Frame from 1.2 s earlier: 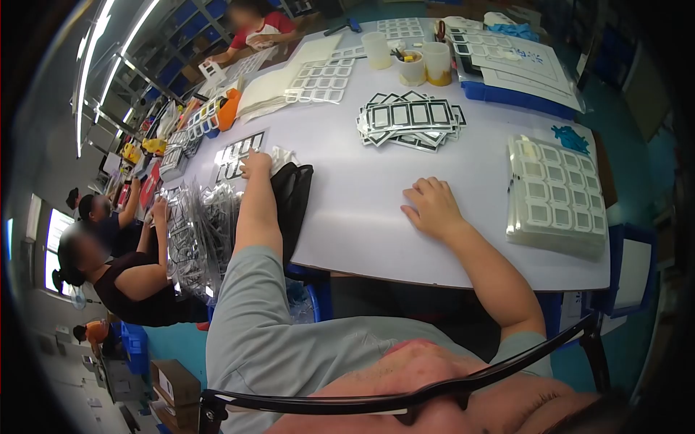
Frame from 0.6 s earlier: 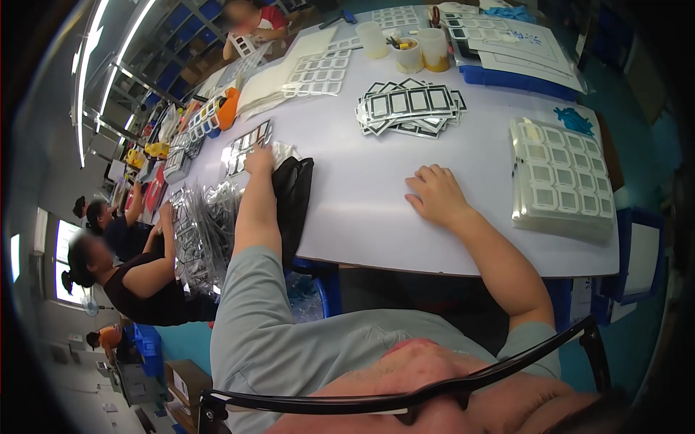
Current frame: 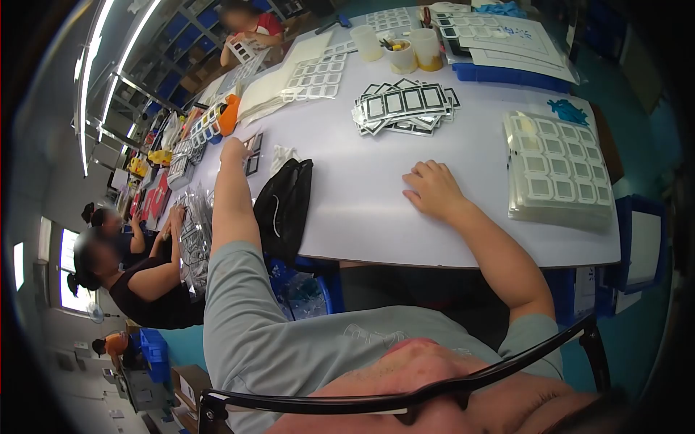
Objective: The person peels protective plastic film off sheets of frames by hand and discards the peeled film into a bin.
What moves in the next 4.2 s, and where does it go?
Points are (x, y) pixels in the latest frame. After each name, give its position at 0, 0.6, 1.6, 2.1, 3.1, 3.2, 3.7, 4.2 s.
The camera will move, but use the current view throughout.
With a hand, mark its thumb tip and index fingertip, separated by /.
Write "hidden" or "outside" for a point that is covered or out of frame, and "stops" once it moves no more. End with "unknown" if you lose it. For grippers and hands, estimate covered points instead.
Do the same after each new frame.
sheet of black rectangular frames: (250, 154) (344, 161) (427, 202) (420, 203) (420, 211) (414, 212) (417, 209) (402, 213)
clear protective plastic film: hidden hidden (422, 206) (415, 212) (441, 207) (437, 208) (435, 215) (419, 218)
left hand: (240, 149)/(240, 148) (386, 111)/(382, 119) (398, 206)/(400, 175) (395, 206)/(397, 174) (387, 230)/(391, 176) (380, 232)/(384, 178) (418, 239)/(408, 178) (400, 245)/(400, 211)
right hand: (407, 193)/(408, 182) (377, 225)/(369, 212) (382, 258)/(372, 235) (434, 222)/(423, 213) (492, 229)/(489, 213) (489, 231)/(487, 215) (467, 233)/(460, 219) (451, 223)/(457, 201)

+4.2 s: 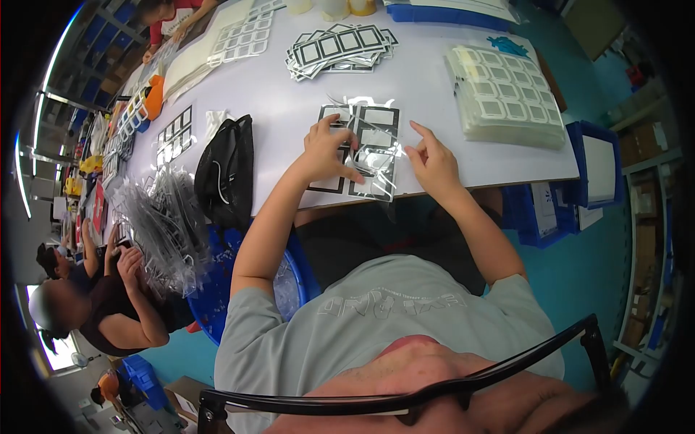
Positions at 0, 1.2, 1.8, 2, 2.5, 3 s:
clear protective plastic film: (375, 149) (374, 150) (376, 152) (386, 152) (393, 149) (403, 151)
left hand: (358, 182)/(352, 147) (349, 188)/(349, 160) (345, 189)/(350, 159) (350, 185)/(358, 139) (347, 189)/(360, 141) (358, 189)/(365, 134)
right hand: (409, 149)/(412, 126) (413, 136)/(414, 115) (416, 134)/(415, 117) (433, 137)/(424, 123) (442, 145)/(430, 133) (454, 150)/(445, 138)

